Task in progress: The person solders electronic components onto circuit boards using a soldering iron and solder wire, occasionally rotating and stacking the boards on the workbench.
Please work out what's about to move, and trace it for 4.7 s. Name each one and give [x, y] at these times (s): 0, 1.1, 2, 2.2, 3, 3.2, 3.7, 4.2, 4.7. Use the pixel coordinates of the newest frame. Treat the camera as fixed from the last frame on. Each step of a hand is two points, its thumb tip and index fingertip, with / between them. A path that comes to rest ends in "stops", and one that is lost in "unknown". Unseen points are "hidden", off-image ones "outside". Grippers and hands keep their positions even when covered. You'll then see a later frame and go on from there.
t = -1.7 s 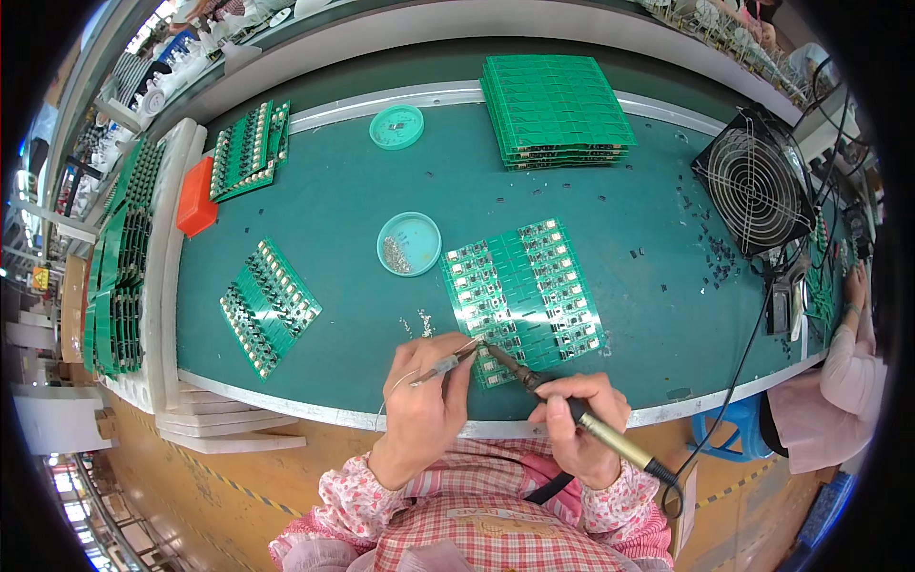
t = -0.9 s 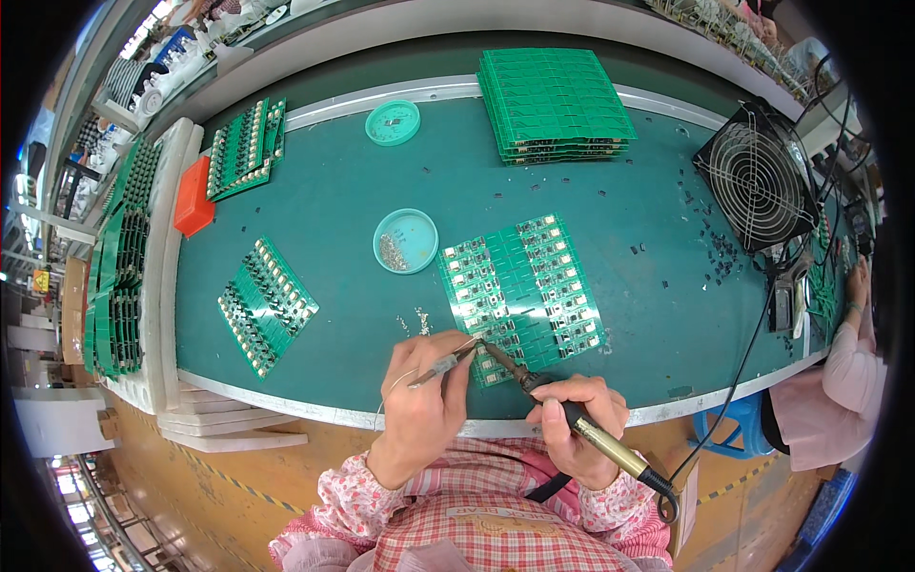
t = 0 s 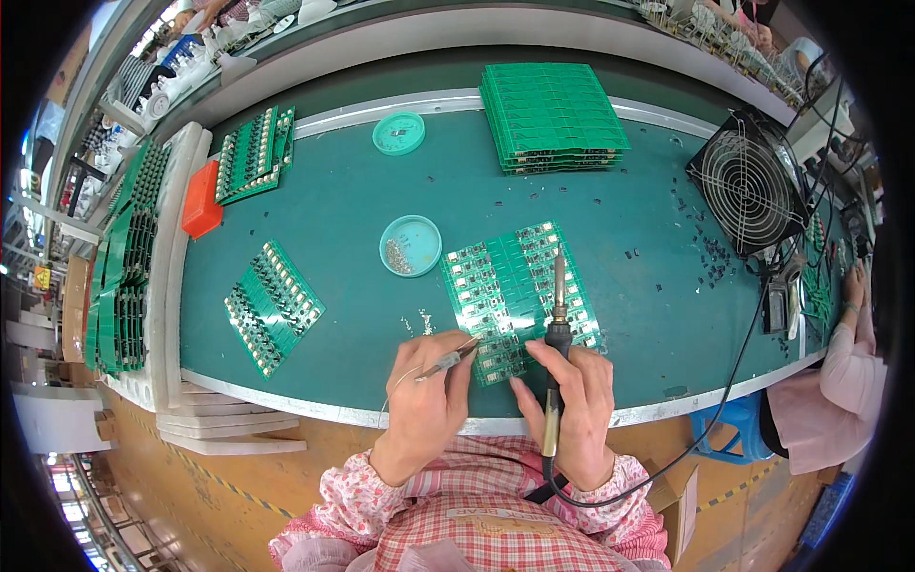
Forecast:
soldering iron: [556, 350] [557, 351] [557, 352] [556, 351] [555, 350] [558, 355] [586, 424] [579, 419] [572, 411]
metal tweezers: [448, 362] [396, 366] [423, 369] [438, 367] [446, 373] stops
thin solder wire: [403, 378] [362, 381] [384, 382] [395, 381] [401, 384] stops
left hand: [464, 358]/[468, 342] [419, 365]/[422, 356] [447, 370]/[450, 358] [459, 368]/[464, 355] stops
right hand: [520, 385]/[534, 346] [523, 380]/[535, 341] [523, 379]/[534, 342] [522, 381]/[534, 342] [519, 384]/[530, 345] [523, 382]/[537, 348] [575, 435]/[573, 419] [562, 433]/[565, 419] [550, 406]/[551, 400]

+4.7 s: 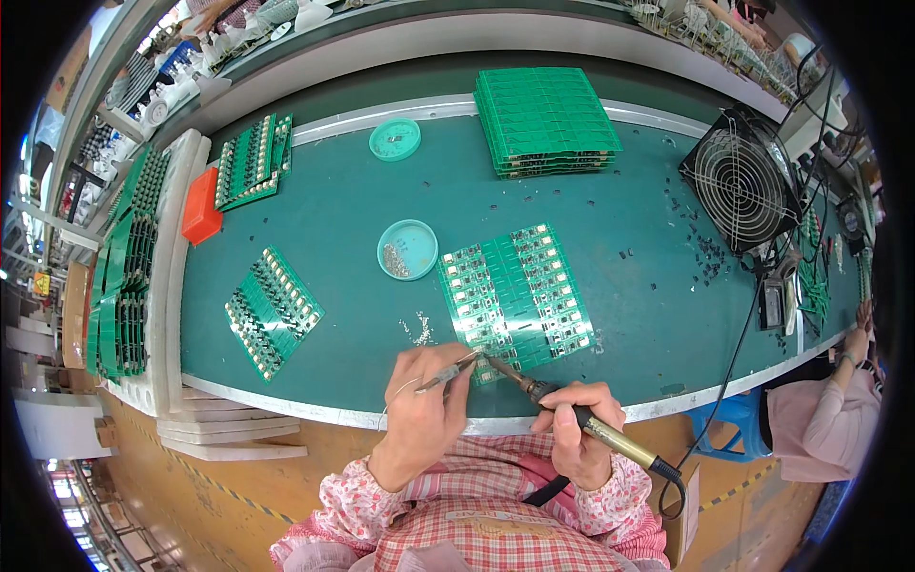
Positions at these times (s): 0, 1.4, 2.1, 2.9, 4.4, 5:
soldering iron: [569, 409] [565, 348] stops
metal tweezers: [448, 373] [437, 375] [395, 361] [417, 361] [423, 367] [418, 358]
thin solder wire: [403, 388] [396, 388] [361, 376] [379, 376] [386, 384] [383, 372]
left hand: [462, 371]/[468, 354] [454, 369]/[457, 356] [417, 357]/[421, 347] [431, 359]/[432, 348] [441, 365]/[439, 353] [446, 368]/[446, 360]
right hand: [547, 405]/[548, 398] [528, 385]/[547, 337] [533, 376]/[550, 333] [535, 379]/[552, 339] [539, 384]/[554, 347] [534, 379]/[546, 344]

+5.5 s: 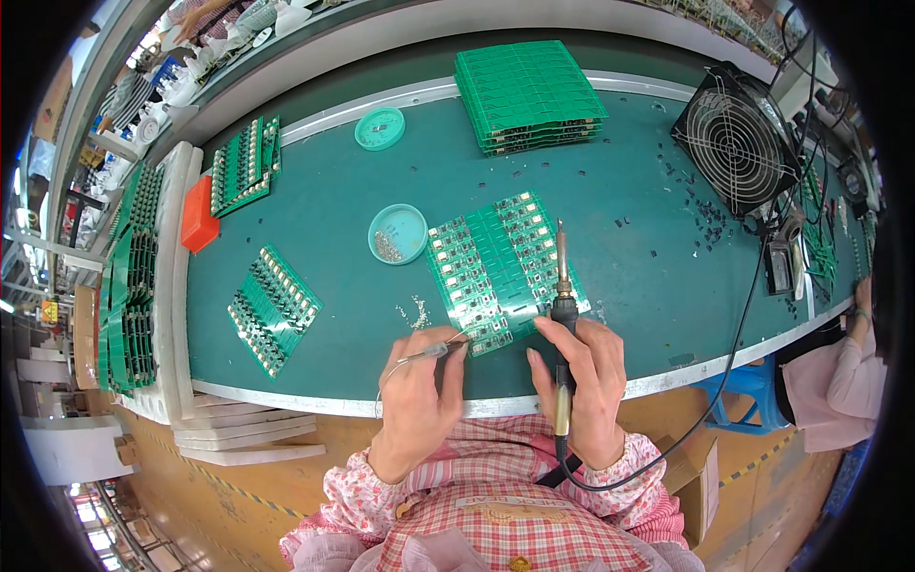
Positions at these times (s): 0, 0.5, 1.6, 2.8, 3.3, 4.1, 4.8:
metal tweezers: [436, 350] [444, 357] [401, 357] [403, 365] [401, 362] [431, 368] [434, 367]
thin solder wire: [395, 366] [401, 375] [372, 368] [376, 377] [375, 375] [397, 382] [401, 379]
left hand: [456, 356]/[458, 343] [458, 356]/[462, 342] [431, 357]/[429, 342] [429, 358]/[430, 348] [426, 356]/[426, 342] [454, 360]/[457, 349] [457, 361]/[460, 344]

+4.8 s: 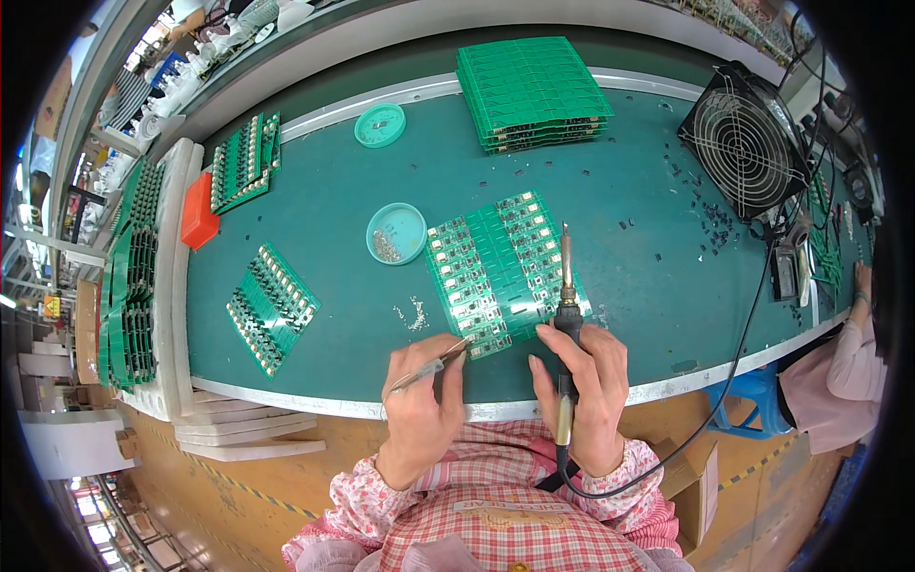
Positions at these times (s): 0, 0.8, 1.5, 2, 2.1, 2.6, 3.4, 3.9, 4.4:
soldering iron: [568, 333] [578, 414] [575, 402] [566, 399] [559, 408] [553, 412] [553, 339] [555, 327] [563, 334]
metal tweezers: [432, 368] [437, 367] [435, 367] [439, 368] [438, 368] [441, 366] [442, 364] [377, 348] [391, 345]
thin solder wire: [397, 379] [402, 380] [403, 378] [403, 379] [401, 380] [403, 379] [402, 379] [354, 363] [361, 363]
left hand: [455, 362]/[458, 345] [457, 359]/[458, 342] [456, 359]/[459, 345] [457, 359]/[460, 343] [457, 359]/[461, 343] [460, 359]/[462, 342] [459, 359]/[460, 343] [400, 343]/[400, 332] [413, 342]/[414, 329]
right hand: [537, 364]/[544, 330] [562, 430]/[565, 404] [548, 404]/[551, 395] [538, 394]/[538, 387] [536, 399]/[534, 392] [518, 406]/[523, 391] [528, 373]/[525, 333] [525, 361]/[529, 317] [532, 363]/[536, 325]

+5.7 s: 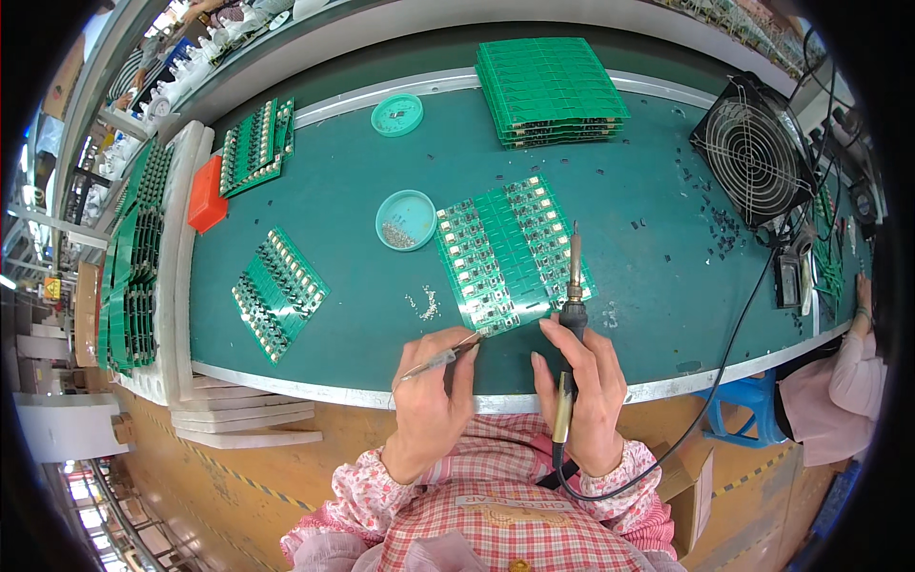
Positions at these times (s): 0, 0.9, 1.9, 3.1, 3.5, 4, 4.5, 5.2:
soldering iron: [570, 332] [586, 421] [563, 411] [584, 383] [584, 381] [572, 370] [628, 340] [637, 305]
metal tweezers: [443, 357] [448, 357] [449, 361] [462, 352] [464, 354] [519, 390] [468, 383] [441, 362]
thin solder wire: [409, 372] [412, 373] [413, 374] [424, 367] [427, 369] [457, 401] [421, 388] [407, 376]
left hand: [469, 355]/[472, 339] [466, 351]/[469, 336] [469, 352]/[472, 339] [479, 351]/[477, 336] [482, 353]/[479, 339] [511, 395]/[524, 372] [482, 383]/[487, 366] [468, 365]/[464, 350]
right hand: [538, 361]/[548, 323] [572, 434]/[568, 411] [544, 409]/[543, 397] [572, 389]/[571, 377] [569, 387]/[569, 374] [538, 392]/[549, 371] [586, 363]/[594, 347] [582, 314]/[613, 293]

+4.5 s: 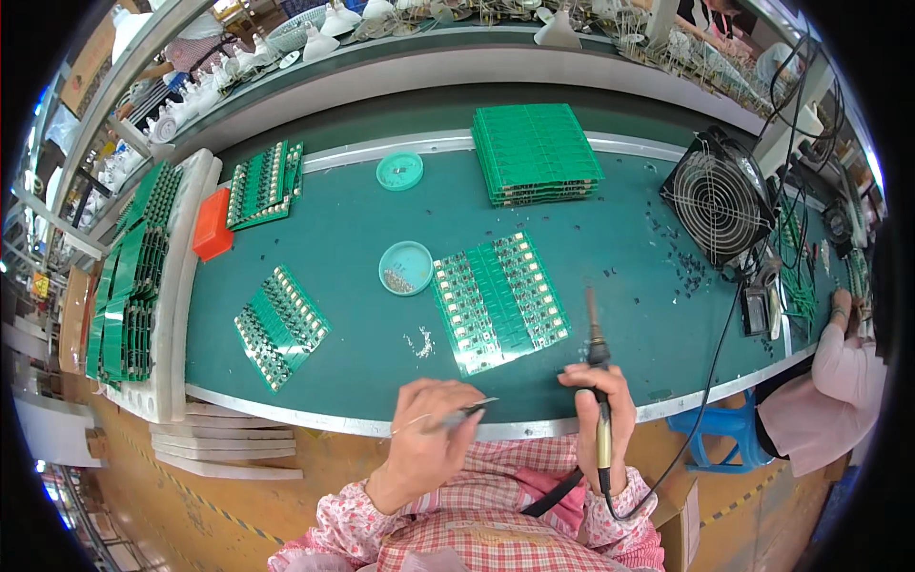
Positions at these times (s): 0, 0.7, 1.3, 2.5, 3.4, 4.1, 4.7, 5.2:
soldering iron: [600, 375] [608, 344] [660, 356] [614, 276] [564, 185] [549, 169] [653, 131] [664, 136]
metal tweezers: [457, 416] [433, 398] [410, 403] [230, 351] [438, 398] stops
green circuit board panel: [499, 303] [506, 305] [550, 305] [285, 316] [273, 325] stops
green circuit board panel: [538, 143] [538, 143] [538, 143] [538, 143] [526, 156] [529, 144] [605, 115] [617, 119]
left hand: [469, 416]/[475, 400] [457, 401]/[454, 387] [443, 404]/[438, 389] [252, 344]/[254, 337] [461, 404]/[454, 386] [454, 399]/[454, 384] [465, 402]/[460, 385] [456, 403]/[455, 390]
right hand: [563, 396]/[570, 382] [559, 355]/[586, 335] [627, 355]/[651, 348] [580, 284]/[590, 263] [551, 219]/[545, 187] [537, 192]/[536, 169] [629, 111]/[630, 94] [643, 119]/[649, 101]

